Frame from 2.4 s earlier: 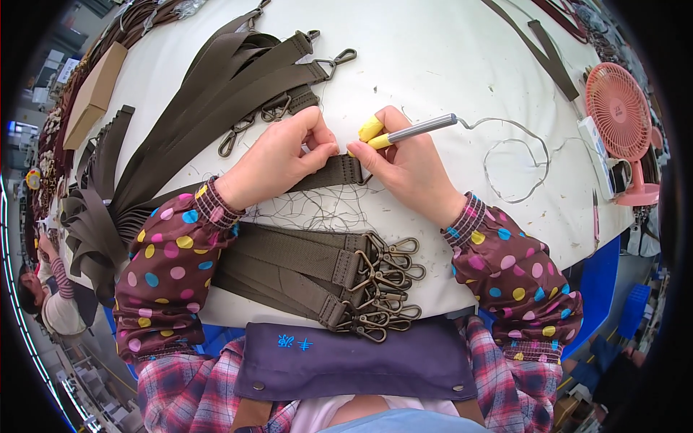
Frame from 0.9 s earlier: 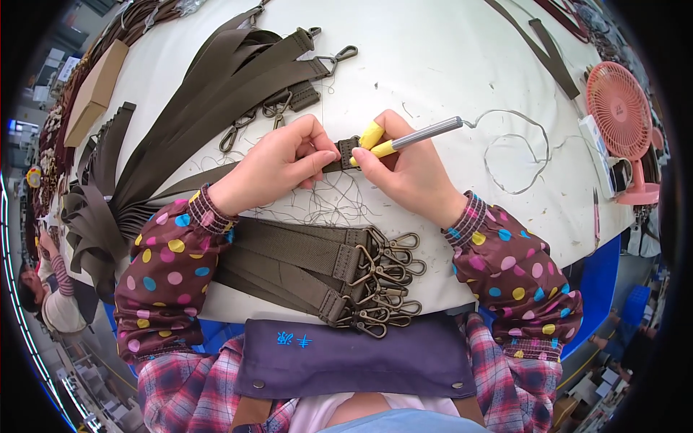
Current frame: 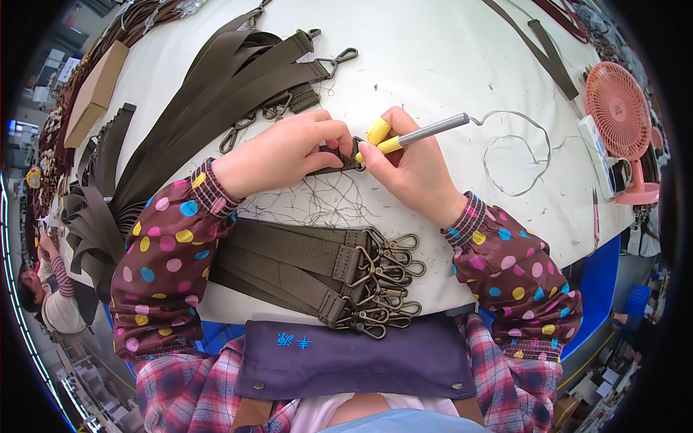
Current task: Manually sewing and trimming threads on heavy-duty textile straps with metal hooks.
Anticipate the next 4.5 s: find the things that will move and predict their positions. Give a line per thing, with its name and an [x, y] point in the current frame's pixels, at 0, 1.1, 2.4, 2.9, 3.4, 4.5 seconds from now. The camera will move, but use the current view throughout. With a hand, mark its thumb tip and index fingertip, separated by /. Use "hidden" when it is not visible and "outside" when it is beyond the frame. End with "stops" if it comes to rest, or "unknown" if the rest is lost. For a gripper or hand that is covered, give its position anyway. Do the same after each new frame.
yellow and silver thread burner pen: [415, 136] [416, 139] [432, 133] [433, 128] [416, 135] [403, 161]
left hand: [338, 161]/[337, 152] [340, 146]/[331, 147] [351, 145]/[341, 140] [352, 148]/[345, 137] [344, 143]/[333, 145] [338, 180]/[323, 150]
right hand: [361, 149]/[378, 140] [361, 148]/[378, 142] [376, 133]/[394, 130] [378, 126]/[395, 127] [361, 142]/[380, 136] [377, 135]/[376, 121]

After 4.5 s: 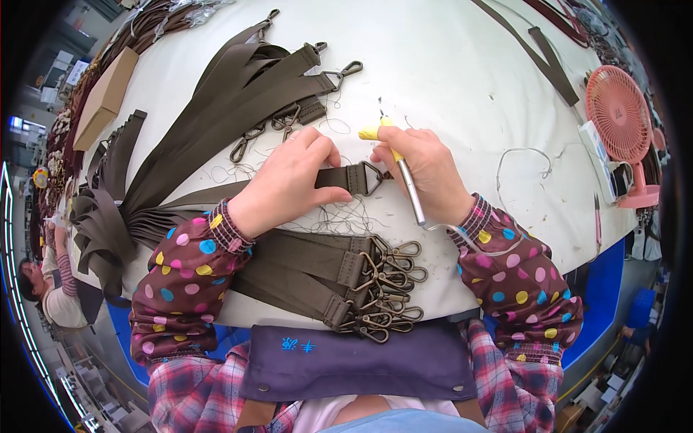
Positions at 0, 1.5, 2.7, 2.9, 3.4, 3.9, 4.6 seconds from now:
yellow and silver thread burner pen: [405, 173] [414, 166] [433, 149] [431, 149] [430, 151] [424, 152] [430, 142]
olive strap with metal hook: [323, 181] [307, 235] hidden hidden hidden hidden hidden
stacked bunch of olive hook straps: [309, 273] [295, 255] [59, 188] [62, 214] [90, 235] stops
pile of dark thread scraps: [334, 216] [334, 216] [334, 216] [334, 216] [334, 216] [319, 208] [272, 306]
left hand: [342, 191]/[329, 162] [268, 251]/[296, 219] [51, 203]/[30, 195] [65, 221]/[66, 224] [162, 228]/[148, 209] [331, 183]/[298, 134] [284, 302]/[282, 263]
right hand: [381, 148]/[380, 135] [385, 150]/[383, 141] [405, 131]/[402, 131] [402, 133]/[401, 132] [400, 133]/[398, 130] [394, 136]/[397, 131] [400, 126]/[401, 120]

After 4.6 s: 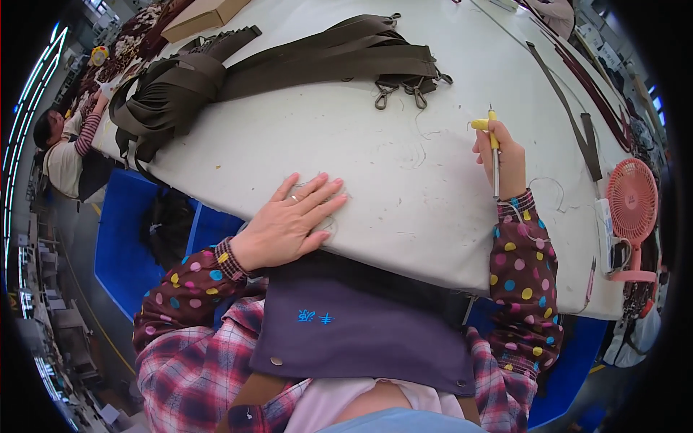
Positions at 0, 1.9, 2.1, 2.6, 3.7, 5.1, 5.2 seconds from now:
yellow and silver thread burner pen: [495, 152] [494, 161] [498, 157] [510, 154] [471, 153] [465, 116] [458, 112]
fanned bunch of olive hook straps: [325, 60] [342, 80] [356, 80] [325, 162] [347, 130] [353, 88] [354, 87]
left hand: [323, 235]/[342, 196] [308, 107]/[309, 65] [337, 90]/[345, 65] [301, 164]/[323, 148] [282, 87]/[273, 81] [412, 136]/[415, 112] [405, 134]/[405, 108]
right hand: [478, 131]/[479, 127] [479, 143]/[483, 143] [485, 136]/[487, 137] [497, 131]/[496, 127] [445, 153]/[464, 122] [456, 104]/[467, 101] [451, 99]/[463, 98]

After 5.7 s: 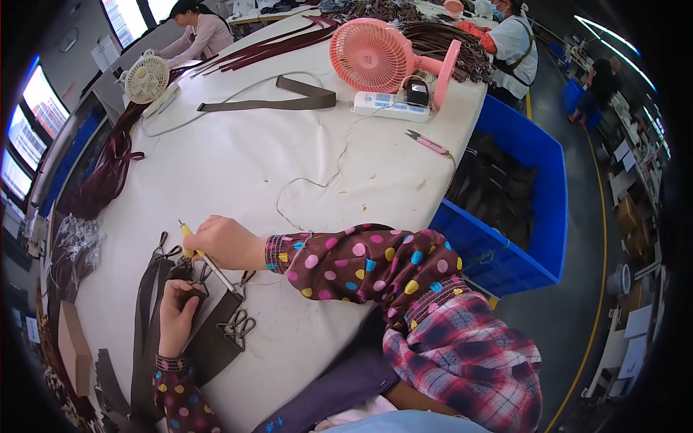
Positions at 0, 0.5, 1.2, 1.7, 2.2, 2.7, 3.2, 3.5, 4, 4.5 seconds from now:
yellow and silver thread burner pen: [208, 260] [239, 249] [250, 265] [248, 254] [254, 248] [245, 294] [252, 286] [250, 276] [251, 269] [252, 278]
fanned bunch of olive hook straps: [173, 319] [182, 329] [185, 329] [187, 324] [189, 323] [197, 325] [192, 329] [179, 326] [178, 319] [185, 323]
olive strap with metal hook: [211, 352] [207, 351] [222, 336] [228, 332] [227, 319] [222, 331] [218, 330] [214, 317] [206, 312] [212, 319]
left hand: [198, 300]/[192, 286] [226, 356]/[206, 325] [241, 336]/[217, 326] [261, 325]/[238, 307] [209, 315]/[176, 283] [145, 360]/[146, 368] [154, 355]/[147, 349] [214, 298]/[213, 279] [154, 316]/[137, 305] [152, 361]/[145, 364]
right hand: [197, 256]/[197, 249] [227, 265]/[222, 244] [245, 286]/[233, 265] [233, 268]/[232, 254] [232, 262]/[233, 246] [242, 315]/[221, 291] [249, 307]/[232, 285] [243, 286]/[230, 273] [243, 273]/[231, 266] [247, 279]/[235, 277]

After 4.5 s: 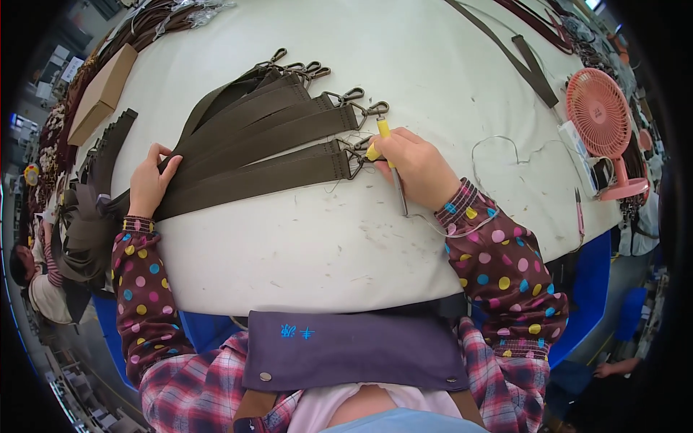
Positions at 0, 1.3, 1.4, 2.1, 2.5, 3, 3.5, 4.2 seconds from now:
yellow and silver thread burner pen: [393, 168] [414, 162] [416, 162] [397, 135] [397, 148] [395, 149] [400, 144] [406, 144]
olive strap with metal hook: [309, 168] [312, 169] [314, 169] [310, 179] stops
left hand: [178, 155]/[165, 153] [355, 188]/[353, 180] [354, 184]/[351, 177] [329, 164]/[320, 165] [329, 165]/[321, 165] [328, 164]/[321, 165] [325, 185]/[319, 181] [328, 203]/[330, 185]
right hand: [383, 162]/[381, 151] [393, 167]/[390, 145] [395, 167]/[391, 145] [350, 154]/[365, 159] [349, 167]/[367, 165] [346, 168]/[369, 165] [350, 164]/[370, 164] [359, 158]/[374, 159]

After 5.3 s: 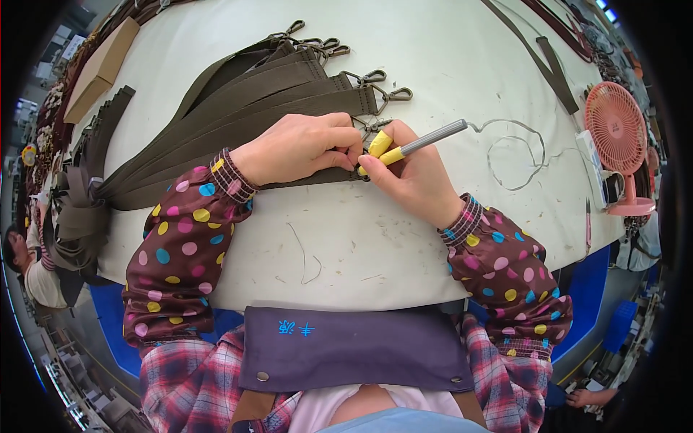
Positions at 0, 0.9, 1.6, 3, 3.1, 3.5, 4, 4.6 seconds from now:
left hand: [349, 163]/[344, 158] [347, 151]/[342, 142] [350, 145]/[340, 136] [334, 158]/[328, 150] [333, 157]/[327, 149] [339, 149]/[327, 146] stops
right hand: [361, 162]/[380, 153] [365, 153]/[386, 148] [366, 143]/[387, 139] [363, 148]/[383, 144] [362, 148]/[382, 144] [358, 151]/[379, 145] stops

